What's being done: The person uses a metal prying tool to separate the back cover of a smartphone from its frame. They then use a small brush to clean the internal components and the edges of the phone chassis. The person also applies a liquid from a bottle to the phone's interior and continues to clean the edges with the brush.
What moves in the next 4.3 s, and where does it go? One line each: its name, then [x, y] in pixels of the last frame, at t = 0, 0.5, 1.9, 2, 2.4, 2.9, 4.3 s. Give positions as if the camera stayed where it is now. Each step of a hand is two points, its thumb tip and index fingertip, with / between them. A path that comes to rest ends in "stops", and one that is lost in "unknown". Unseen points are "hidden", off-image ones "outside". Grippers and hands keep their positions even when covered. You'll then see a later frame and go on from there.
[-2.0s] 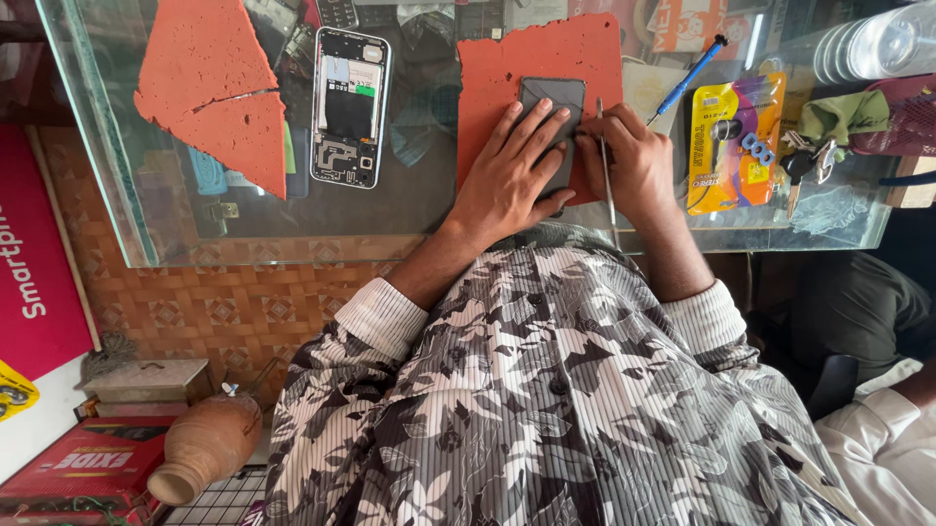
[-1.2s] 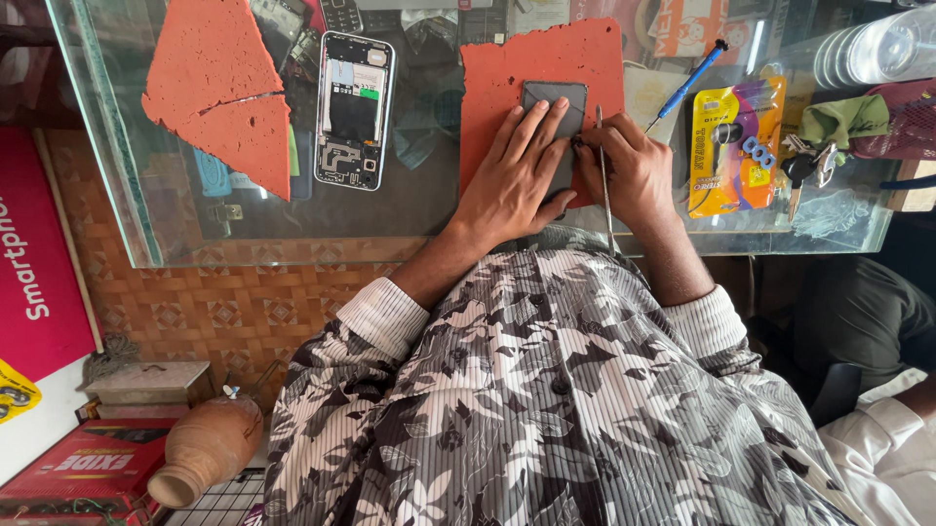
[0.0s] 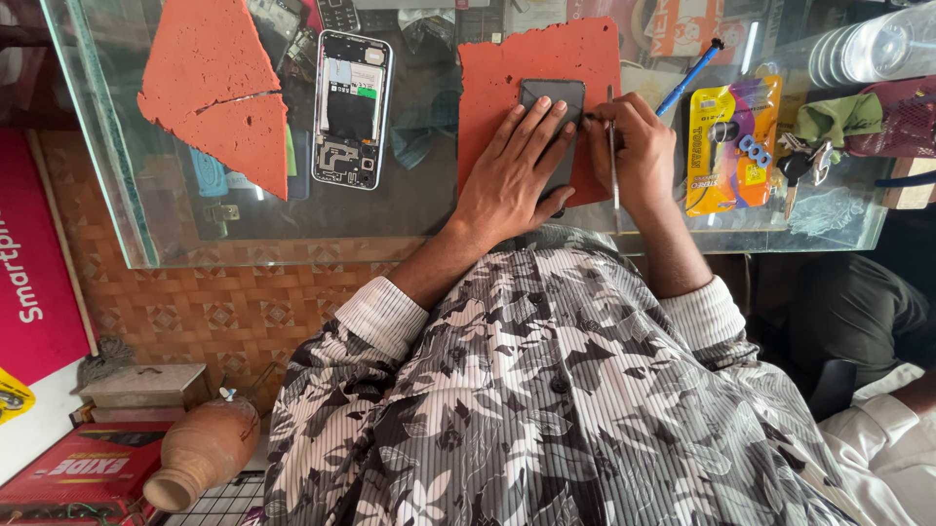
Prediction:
thin metal prying tool: [613, 158] [611, 163] [631, 138] [628, 137] [626, 163] [619, 171] [629, 139]
right hand: [593, 121]/[599, 117] [589, 126]/[590, 117] [610, 82]/[618, 83] [607, 89]/[618, 90] [600, 121]/[609, 118] [601, 136]/[600, 126] [615, 77]/[622, 83]

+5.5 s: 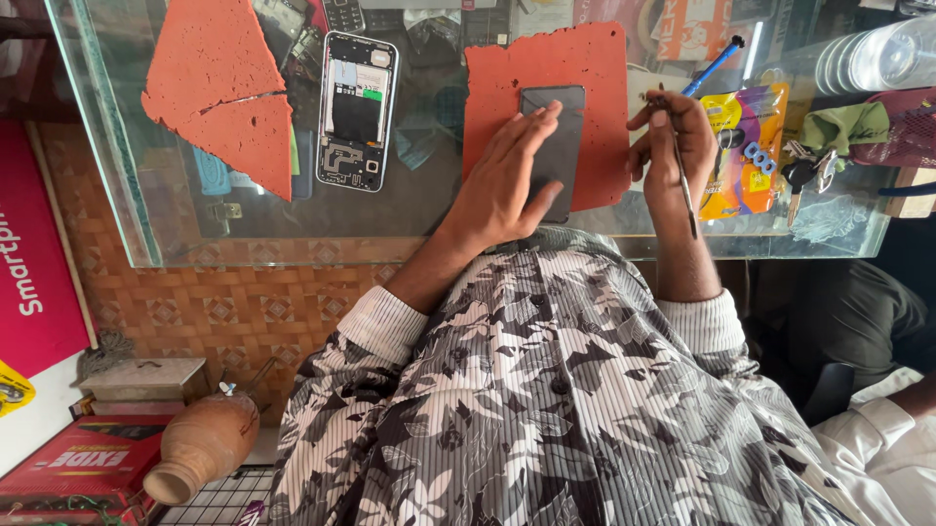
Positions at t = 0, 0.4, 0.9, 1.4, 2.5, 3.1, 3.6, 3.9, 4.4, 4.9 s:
thin metal prying tool: [680, 164] [631, 193] [632, 193] [630, 194] [646, 166] [657, 170] [685, 163] [677, 170] [636, 206] [637, 209]
left hand: [557, 187]/[548, 124] [540, 121]/[541, 60] [538, 101]/[539, 86] [549, 92]/[536, 61] [533, 214]/[497, 155] [533, 228]/[494, 143] [516, 224]/[517, 185] [533, 191]/[532, 166] [586, 191]/[588, 176] [506, 141]/[502, 177]
right hand: [660, 113]/[652, 100] [603, 156]/[593, 147] [603, 156]/[592, 149] [601, 161]/[593, 154] [618, 122]/[620, 119] [645, 118]/[639, 108] [678, 114]/[671, 116] [638, 135]/[648, 113] [585, 186]/[600, 175] [597, 175]/[595, 171]

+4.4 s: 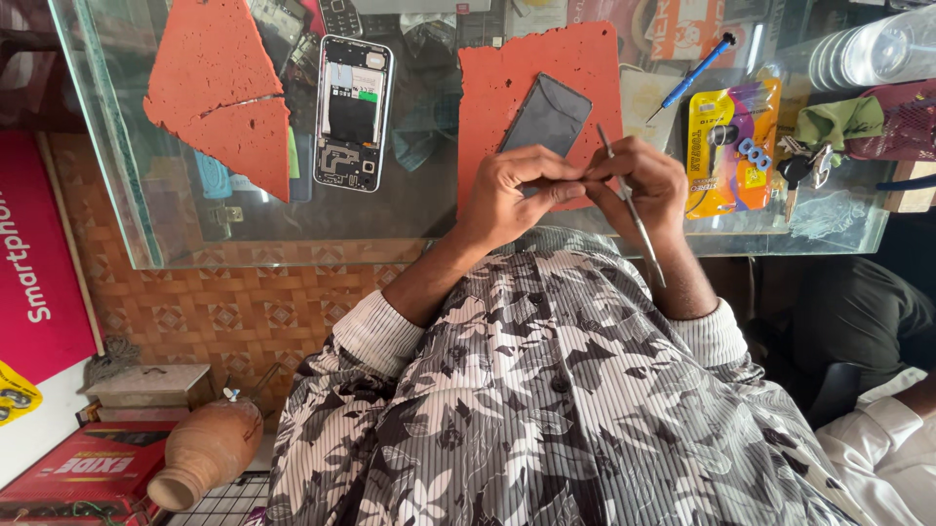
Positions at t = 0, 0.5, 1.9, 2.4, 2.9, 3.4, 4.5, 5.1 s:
dark grey phone back cover: [538, 140] [538, 140] [537, 143] [554, 114] [552, 91] [550, 85] [546, 95] [545, 95]
thin metal prying tool: [630, 206] [632, 209] [608, 179] [592, 200] [613, 170] [551, 164] [602, 41] [566, 52]
left hand: [580, 191]/[583, 176] [501, 141]/[497, 177] [507, 207]/[509, 153] [528, 187]/[518, 159] [519, 165]/[520, 129] [415, 122]/[331, 75] [411, 122]/[345, 79] [411, 121]/[346, 75]
right hand: [580, 186]/[595, 175] [591, 175]/[590, 171] [579, 145]/[567, 124] [556, 212]/[569, 169] [595, 156]/[599, 143] [525, 163]/[528, 123] [615, 20]/[603, 5] [539, 60]/[558, 30]

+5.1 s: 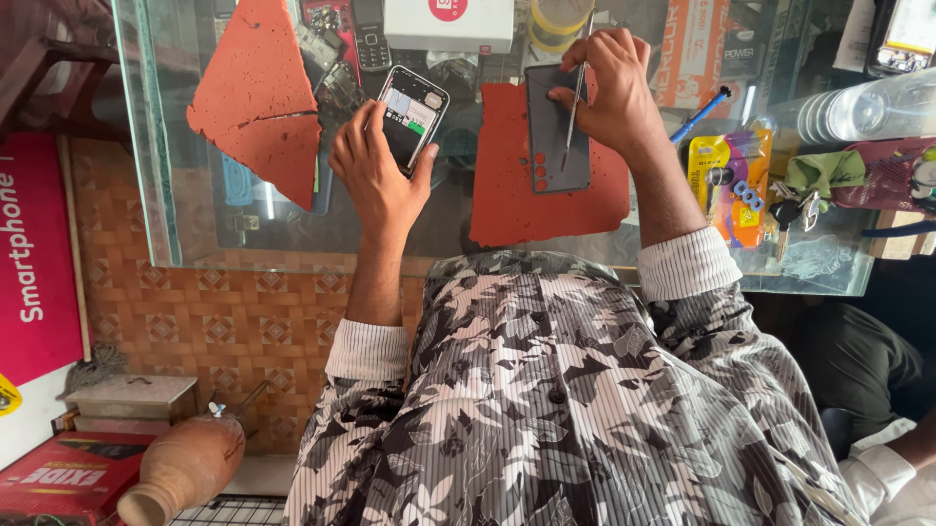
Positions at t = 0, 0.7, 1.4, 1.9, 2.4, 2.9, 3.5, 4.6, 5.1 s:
dark grey phone back cover: [557, 127] [588, 117] [637, 86] [641, 87] [641, 62] [606, 53] [617, 48] hidden hidden
open smartphone chassis: [399, 134] [426, 138] [536, 183] [538, 181] [540, 181] [539, 182] [539, 182] [560, 161] [562, 165]
thin metal prying tool: [578, 91] [638, 85] [708, 75] [641, 170] [631, 161] [607, 123] [590, 92] [646, 230] [640, 232]
left hand: [434, 144]/[379, 100] [448, 160]/[403, 103] [545, 213]/[544, 147] [549, 212]/[542, 144] [550, 212]/[542, 145] [549, 211]/[543, 147] [549, 211]/[543, 147] [538, 207]/[524, 138] [552, 219]/[529, 137]
right hand: [552, 96]/[571, 71] [623, 52]/[644, 40] [708, 47]/[722, 52] [636, 148]/[640, 138] [624, 145]/[629, 130] [594, 125]/[605, 88] [595, 59]/[624, 55] [626, 198]/[630, 183] [622, 200]/[620, 177]

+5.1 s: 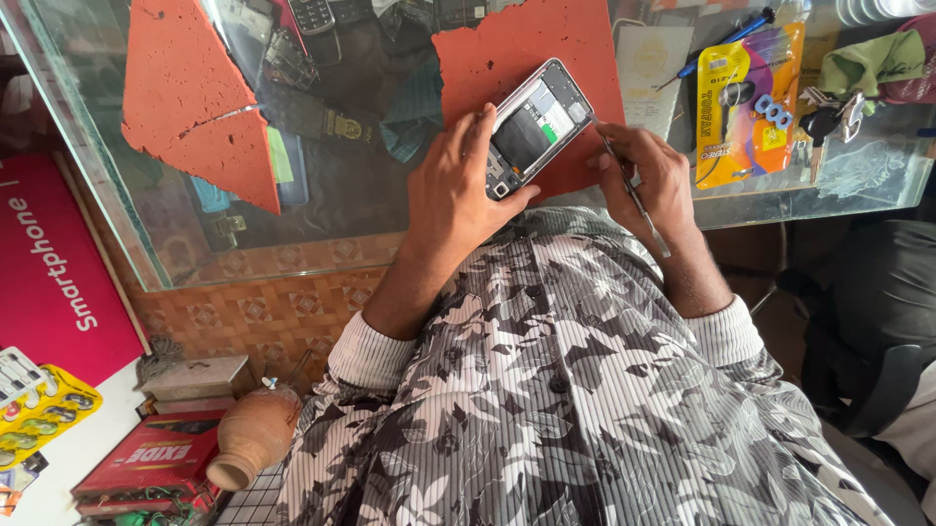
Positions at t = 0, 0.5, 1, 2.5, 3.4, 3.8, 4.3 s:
thin metal prying tool: [633, 191] [626, 187] [622, 181] [612, 167] [598, 151] [600, 142] [620, 127]
right hand: [609, 157]/[604, 129] [599, 145]/[596, 126] [594, 135]/[594, 120] [580, 124]/[583, 115] [571, 112]/[575, 97] [568, 99]/[571, 88] [571, 97]/[566, 72]

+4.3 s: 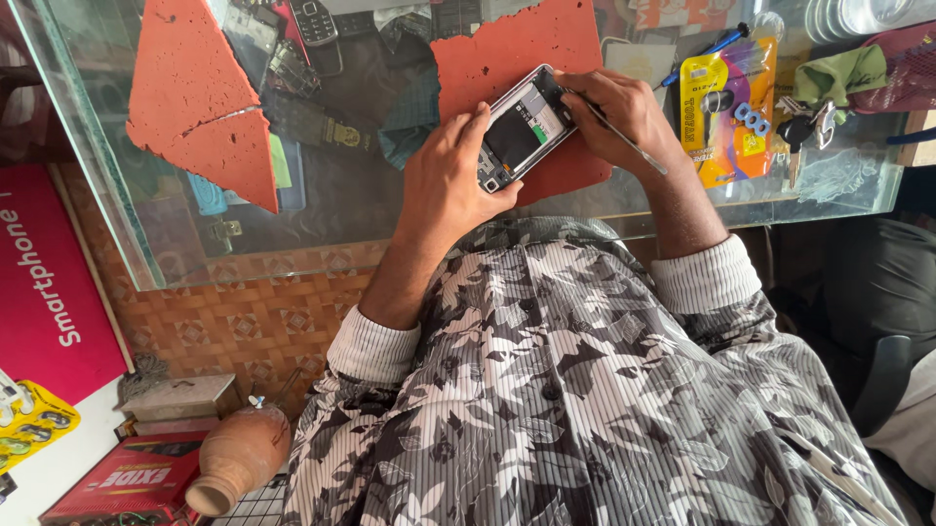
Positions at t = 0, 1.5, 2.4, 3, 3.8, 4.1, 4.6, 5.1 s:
open smartphone chassis: [521, 129] [500, 168] [503, 171] [499, 174] [498, 171] [499, 172] [477, 151] [488, 159]
thin metal prying tool: [614, 130] [611, 214] [592, 207] [590, 202] [589, 183] [601, 178] [592, 176] [593, 182]
left hand: [514, 184]/[484, 102] [539, 201]/[473, 142] [542, 203]/[484, 153] [545, 203]/[485, 151] [543, 207]/[486, 150] [544, 203]/[485, 152] [509, 182]/[463, 121] [522, 194]/[473, 132]
right hand: [567, 102]/[562, 78] [587, 189]/[579, 167] [572, 175]/[563, 143] [567, 168]/[558, 145] [564, 145]/[550, 122] [561, 139]/[550, 121] [553, 146]/[543, 114] [560, 143]/[551, 125]

